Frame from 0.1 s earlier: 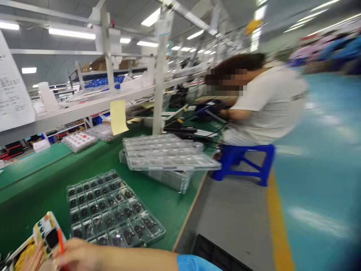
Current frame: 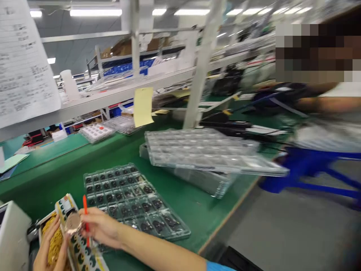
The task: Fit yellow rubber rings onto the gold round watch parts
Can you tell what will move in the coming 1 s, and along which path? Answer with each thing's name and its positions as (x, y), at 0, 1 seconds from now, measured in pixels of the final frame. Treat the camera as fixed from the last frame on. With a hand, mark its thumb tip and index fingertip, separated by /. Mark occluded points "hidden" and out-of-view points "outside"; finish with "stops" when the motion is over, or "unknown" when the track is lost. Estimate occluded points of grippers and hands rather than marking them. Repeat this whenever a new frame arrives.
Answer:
orange plastic pry stick: (86, 220) (76, 176)
gold round watch case: (73, 223) (61, 184)
right hand: (79, 219)/(78, 222) (70, 181)/(74, 185)

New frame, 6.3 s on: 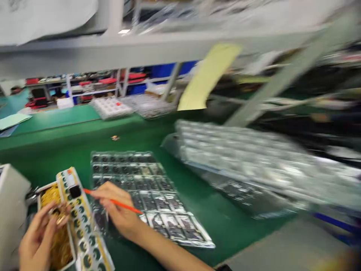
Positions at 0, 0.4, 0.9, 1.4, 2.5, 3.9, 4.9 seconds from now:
orange plastic pry stick: (114, 202) (109, 234) (93, 250) (103, 240) (112, 229) (91, 223) (93, 225)
gold round watch case: hidden (64, 215) (61, 213) (70, 216) (72, 222) (78, 227) (80, 229)
right hand: (104, 203)/(89, 201) (92, 226)/(85, 233) (89, 242)/(76, 247) (88, 230)/(79, 229) (94, 218)/(85, 221) (87, 218)/(84, 224) (88, 220)/(85, 229)

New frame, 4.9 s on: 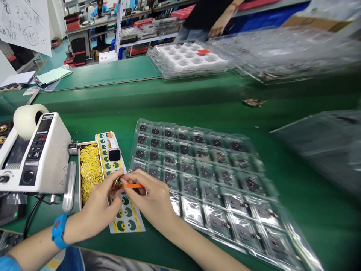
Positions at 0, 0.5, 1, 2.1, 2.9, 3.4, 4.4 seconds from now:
orange plastic pry stick: (133, 186) (138, 192) (137, 189) (139, 180) (240, 186) (134, 169) (131, 175)
gold round watch case: (117, 184) (115, 179) (100, 164) (92, 160) (94, 170) (102, 174) (110, 180)
left hand: (117, 192)/(125, 171) (114, 188)/(121, 169) (103, 170)/(101, 154) (98, 162)/(95, 150) (96, 172)/(97, 160) (101, 179)/(106, 161) (109, 188)/(116, 169)
right hand: (128, 180)/(124, 186) (126, 187)/(127, 195) (122, 186)/(121, 191) (142, 173)/(139, 178) (245, 187)/(228, 185) (116, 172)/(118, 179) (118, 177)/(116, 185)

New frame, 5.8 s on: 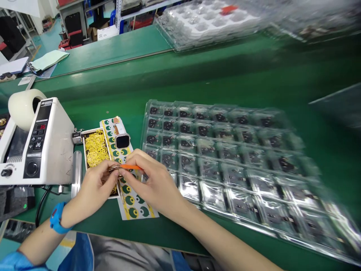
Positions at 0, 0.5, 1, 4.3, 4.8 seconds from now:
orange plastic pry stick: (131, 167) (141, 186) (141, 187) (137, 181) (136, 181)
gold round watch case: (115, 169) (112, 170) (113, 171) (103, 171) (103, 171)
left hand: (118, 171)/(123, 169) (121, 172)/(111, 169) (123, 176)/(120, 168) unknown
right hand: (124, 167)/(125, 174) (126, 174)/(117, 173) (124, 174)/(118, 174) (105, 181)/(107, 175) (106, 181)/(109, 176)

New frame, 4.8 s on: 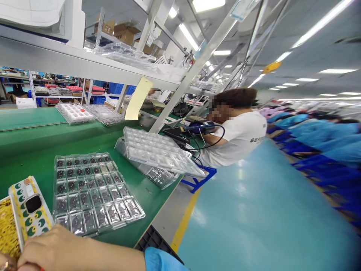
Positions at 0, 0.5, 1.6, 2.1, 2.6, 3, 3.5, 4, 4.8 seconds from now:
orange plastic pry stick: (47, 249) (45, 251) hidden (47, 231) (42, 235) (42, 234) (41, 232) (42, 238) (39, 221)
gold round watch case: (8, 263) (12, 256) hidden outside outside (9, 270) (11, 265) outside (9, 238)
right hand: outside/(18, 265) (29, 253)/(38, 262) unknown

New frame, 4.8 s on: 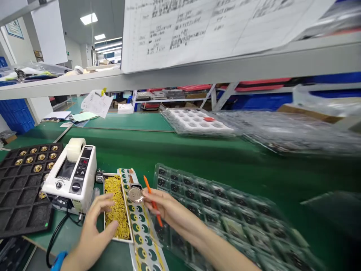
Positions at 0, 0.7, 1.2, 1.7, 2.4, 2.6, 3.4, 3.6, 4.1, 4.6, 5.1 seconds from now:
orange plastic pry stick: (153, 201) (156, 179) (164, 192) (173, 199) (166, 217) (162, 227) (154, 229) (148, 231) (182, 231) (150, 226) (163, 225)
gold round watch case: (135, 194) (145, 158) stops
gold round watch case: (42, 194) (42, 194) (62, 199) (94, 208) (128, 195) (126, 194) (130, 199) (129, 198) (131, 211) (135, 211) (134, 208)
left hand: (115, 220)/(117, 208) (35, 208)/(38, 206) (42, 191)/(44, 191) (90, 202)/(80, 203) (126, 196)/(128, 187) (123, 194)/(127, 186) (130, 200)/(130, 191) (128, 200)/(129, 191) (135, 215)/(133, 210) (133, 222)/(140, 204) (132, 220)/(138, 202)
right hand: (138, 188)/(142, 199) (150, 184)/(150, 191) (156, 191)/(155, 201) (164, 188)/(158, 202) (152, 210)/(144, 213) (151, 221)/(137, 217) (145, 219)/(134, 211) (146, 225)/(132, 217) (170, 216)/(160, 226) (143, 212)/(139, 214) (144, 212)/(143, 219)

